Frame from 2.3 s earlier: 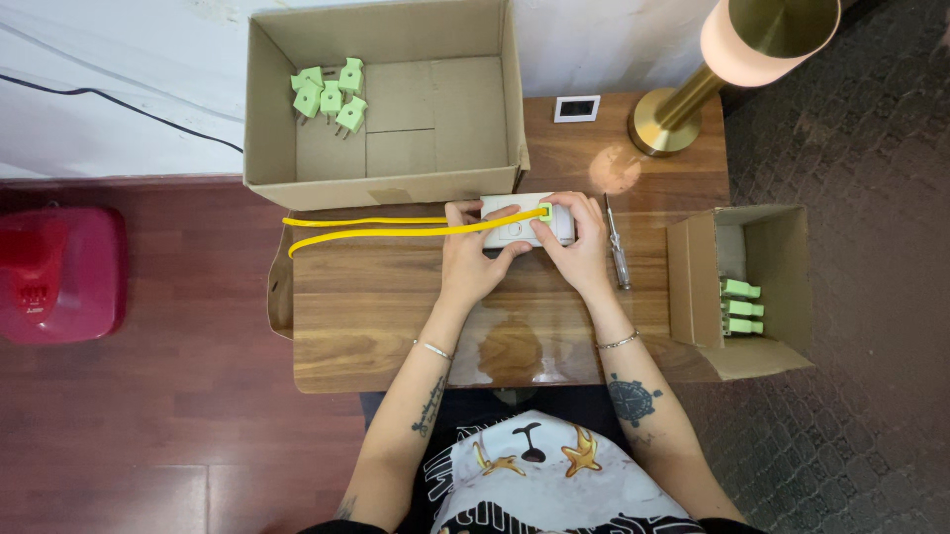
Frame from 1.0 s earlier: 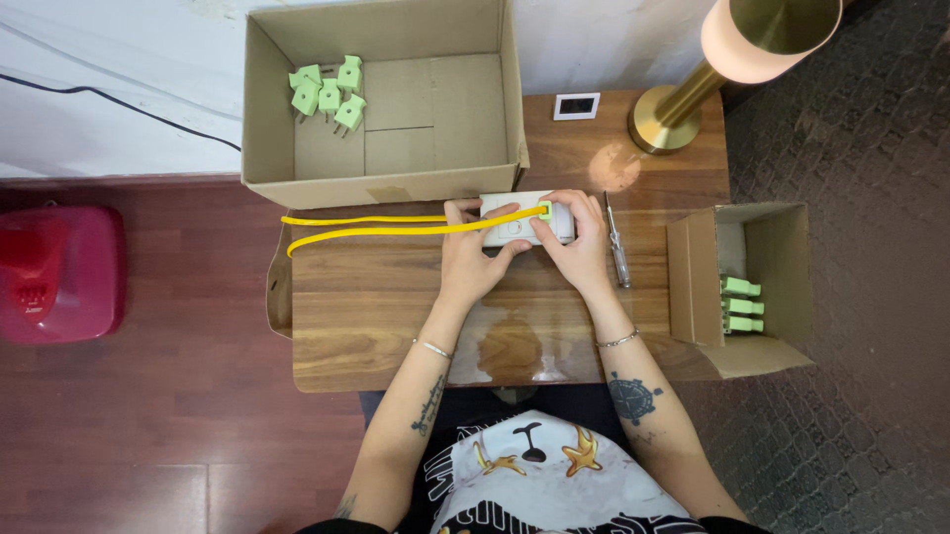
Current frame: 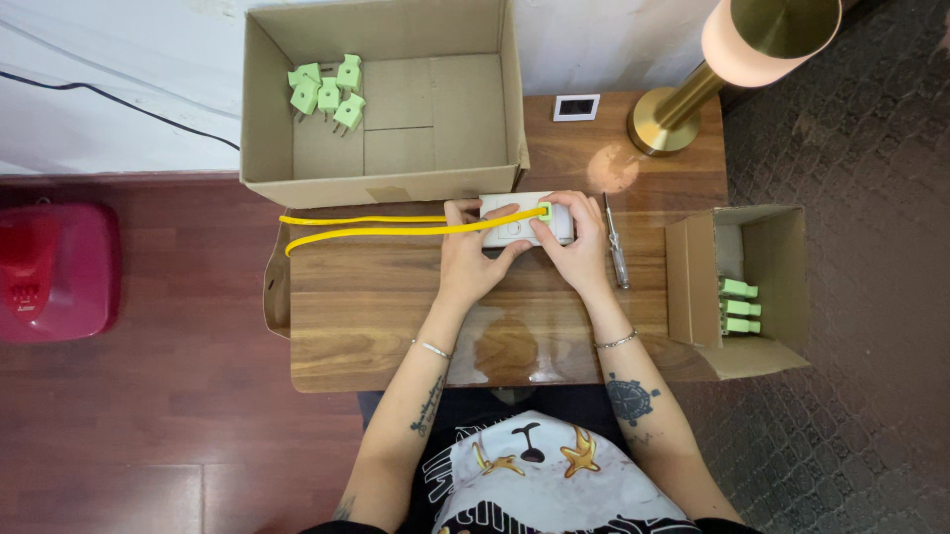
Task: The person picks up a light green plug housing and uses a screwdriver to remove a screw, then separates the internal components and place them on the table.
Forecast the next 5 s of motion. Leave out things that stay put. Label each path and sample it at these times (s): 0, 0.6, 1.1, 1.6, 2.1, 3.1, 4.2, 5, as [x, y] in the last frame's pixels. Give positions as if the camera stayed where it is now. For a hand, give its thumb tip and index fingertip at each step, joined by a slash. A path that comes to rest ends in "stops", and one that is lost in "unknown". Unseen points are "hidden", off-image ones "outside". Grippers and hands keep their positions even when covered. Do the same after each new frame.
left hand: [531, 245]/[516, 206] [530, 243]/[516, 205] [532, 244]/[516, 205] [529, 243]/[515, 207] [533, 242]/[523, 207] [515, 224]/[487, 208] [535, 247]/[511, 200] [535, 249]/[511, 201]

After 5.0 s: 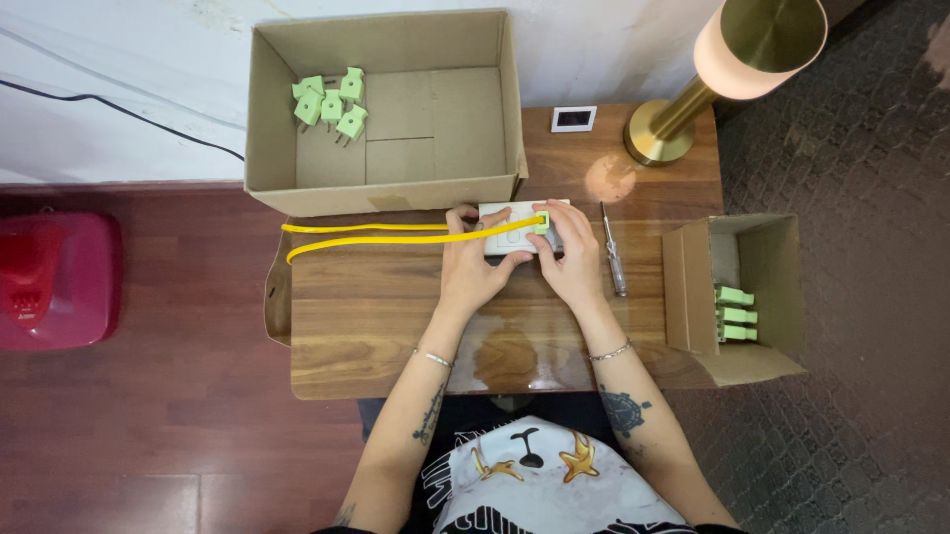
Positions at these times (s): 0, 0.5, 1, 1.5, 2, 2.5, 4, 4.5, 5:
light green plug on yellow cable: [540, 221] [540, 223] [544, 225] [552, 236] [539, 284] stops
clear-handled screwdriver: [612, 251] [612, 251] [612, 251] [612, 251] [612, 251] [612, 251] [580, 276] [574, 270] [566, 270]
left hand: [534, 256]/[510, 210] [534, 256]/[510, 210] [532, 255]/[508, 212] [531, 258]/[507, 212] [533, 312]/[533, 311] [532, 296]/[535, 280] stops
right hand: [530, 233]/[537, 209] [531, 232]/[536, 211] [534, 230]/[536, 213] [542, 243]/[548, 217] [535, 295]/[539, 274] [541, 301]/[541, 278] [561, 273]/[576, 269] [554, 270]/[571, 264] [544, 269]/[562, 265]

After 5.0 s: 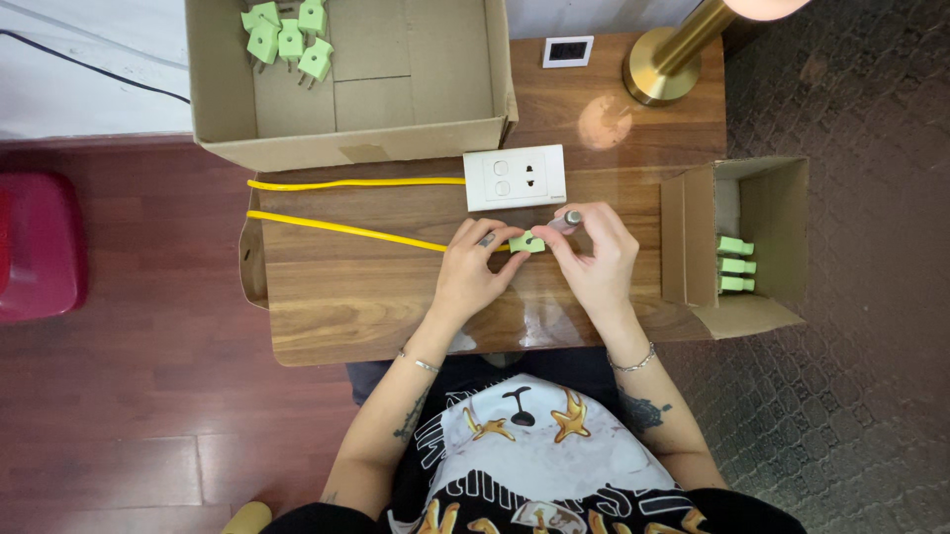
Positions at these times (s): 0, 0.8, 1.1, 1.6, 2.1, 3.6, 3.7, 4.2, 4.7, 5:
clear-handled screwdriver: [560, 224] [552, 236] [554, 228] [548, 231] [545, 241] [543, 237] [539, 237] [549, 234] [543, 229] [541, 234]
right hand: [536, 224]/[556, 219] [548, 234]/[530, 229] [541, 244]/[540, 208] [548, 232]/[526, 225] [525, 254]/[536, 232] [519, 249]/[529, 232] [527, 242]/[526, 230] [520, 257]/[536, 223] [535, 236]/[523, 220] [527, 243]/[526, 218]

